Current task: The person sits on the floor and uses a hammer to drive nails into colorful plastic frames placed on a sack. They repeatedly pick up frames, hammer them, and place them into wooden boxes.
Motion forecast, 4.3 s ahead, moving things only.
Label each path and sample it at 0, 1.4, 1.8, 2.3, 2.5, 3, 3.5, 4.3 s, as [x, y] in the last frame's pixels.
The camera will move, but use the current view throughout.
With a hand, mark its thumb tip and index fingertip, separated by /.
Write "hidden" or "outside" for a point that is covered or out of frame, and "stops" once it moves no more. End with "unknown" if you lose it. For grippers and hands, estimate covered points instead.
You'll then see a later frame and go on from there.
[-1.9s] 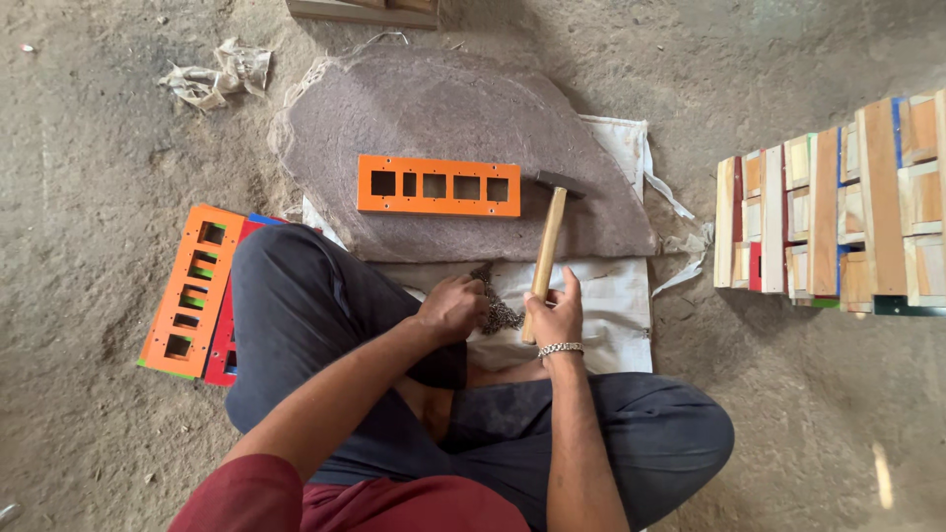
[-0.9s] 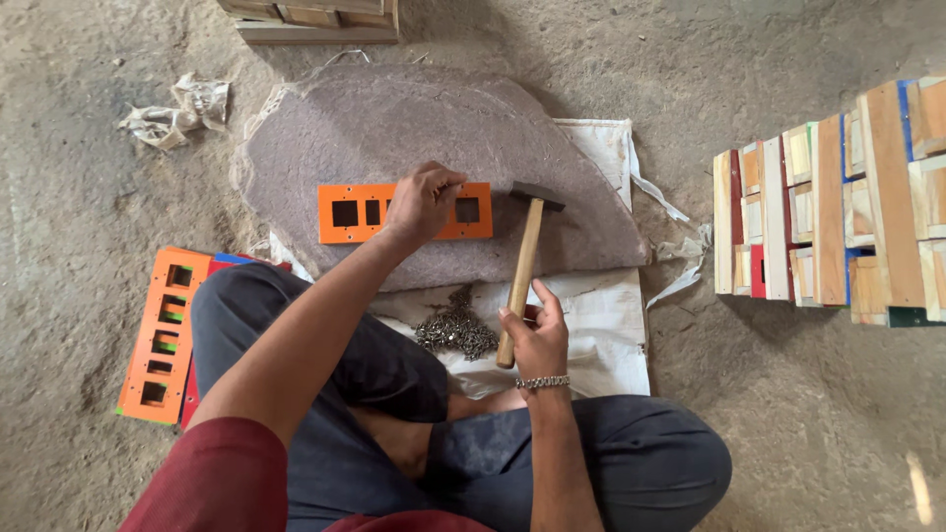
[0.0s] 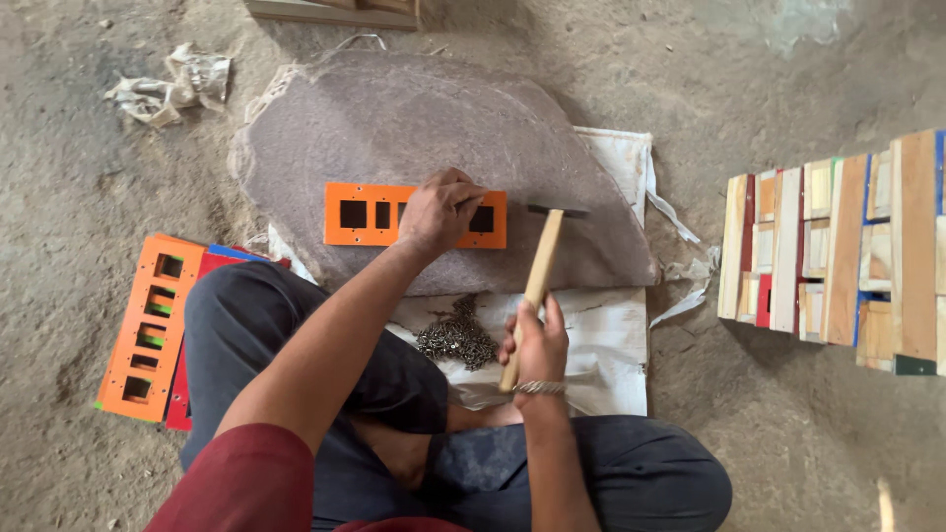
wooden-handled hammer: [541, 273] [519, 240] [644, 192] [554, 215] [543, 245] [526, 253] [571, 302] [565, 298]
wooden box with orange plastic faceplate: [412, 216] [412, 216] [412, 216] [412, 216] [412, 216] [412, 216] [415, 217] [436, 219]
left hand: [478, 198]/[481, 193] [479, 195]/[472, 155] [465, 194]/[465, 153] [468, 191]/[469, 161] [468, 194]/[469, 161] [474, 191]/[472, 156] [360, 242]/[363, 156] [464, 342]/[477, 310]
right hand: [526, 306]/[529, 294] [510, 313]/[534, 274] [566, 323]/[604, 289] [523, 303]/[559, 275] [518, 305]/[548, 278] [506, 319]/[540, 284] [552, 324]/[577, 302] [552, 313]/[564, 294]

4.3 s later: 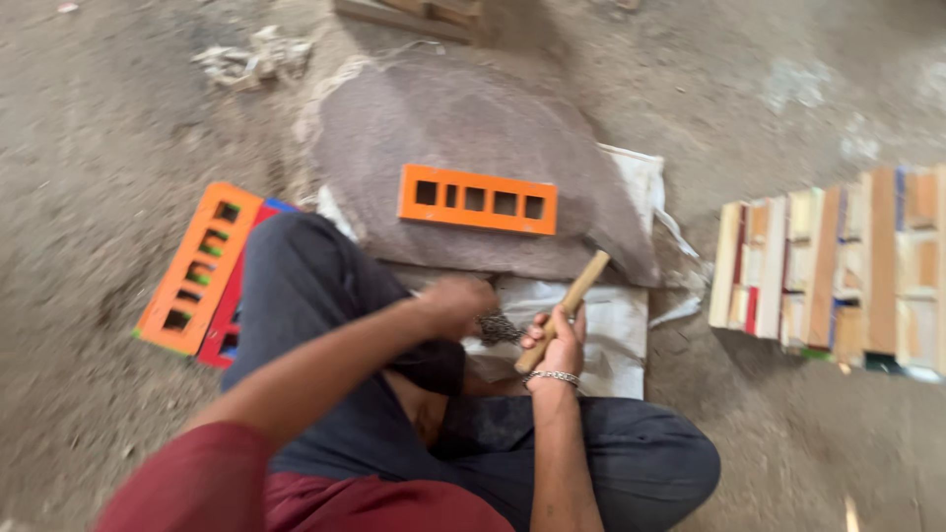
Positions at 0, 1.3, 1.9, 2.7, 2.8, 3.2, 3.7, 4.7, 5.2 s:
wooden-handled hammer: [573, 296] [580, 299] [516, 246] [483, 219] [479, 220] [478, 221] [708, 311] [562, 298] [556, 306]
wooden box with orange plastic faceplate: [477, 201] [477, 201] [477, 201] [477, 201] [477, 201] [477, 201] [477, 201] [477, 201] [495, 190]
left hand: [476, 328]/[490, 300] [431, 170]/[439, 167] [446, 176]/[448, 177] [443, 178]/[434, 142] [444, 179]/[433, 140] [443, 179]/[429, 141] [427, 170]/[420, 138] [466, 191]/[458, 158] [516, 218]/[517, 165]
right hand: [561, 308]/[572, 293] [565, 312]/[583, 296] [502, 315]/[534, 279] [480, 283]/[499, 243] [480, 283]/[499, 243] [477, 283]/[494, 243] [559, 284]/[619, 263] [525, 334]/[566, 308] [547, 321]/[555, 306]

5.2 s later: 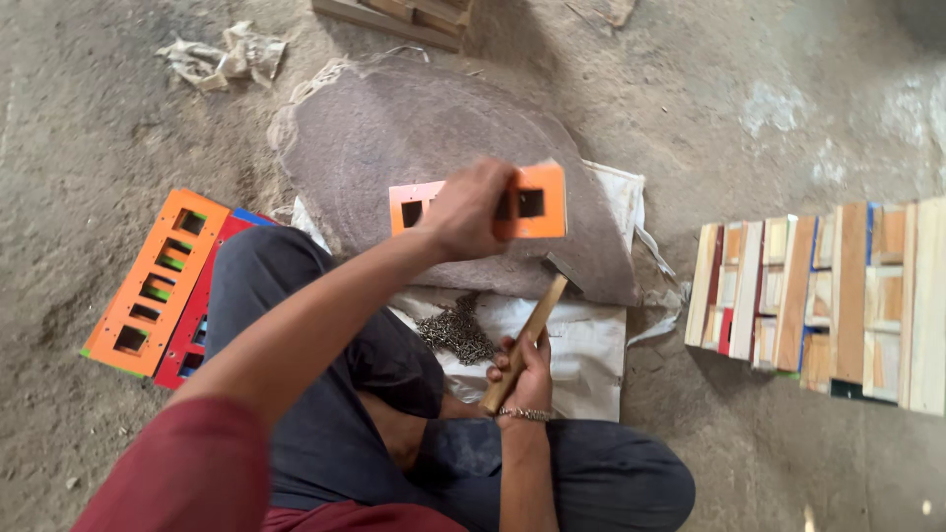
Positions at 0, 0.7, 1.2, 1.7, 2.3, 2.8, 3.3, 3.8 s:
wooden-handled hammer: [537, 322] [522, 252] [530, 261] [557, 314] [526, 316] [510, 306] [526, 308] [522, 312]
wooden box with orange plastic faceplate: [479, 207] [464, 196] [465, 196] [404, 207] [415, 211] stops
left hand: [499, 234]/[502, 181] [486, 233]/[450, 160] [488, 229]/[452, 160] [406, 200]/[350, 204] [421, 232]/[448, 187] [451, 343]/[461, 333] [460, 338]/[459, 335] [467, 296]/[466, 294]
right hand: [527, 338]/[535, 321] [522, 342]/[561, 276] [525, 351]/[559, 285] [534, 343]/[569, 307] [518, 329]/[535, 303] [496, 326]/[523, 297] [511, 324]/[535, 297] [510, 325]/[533, 298]

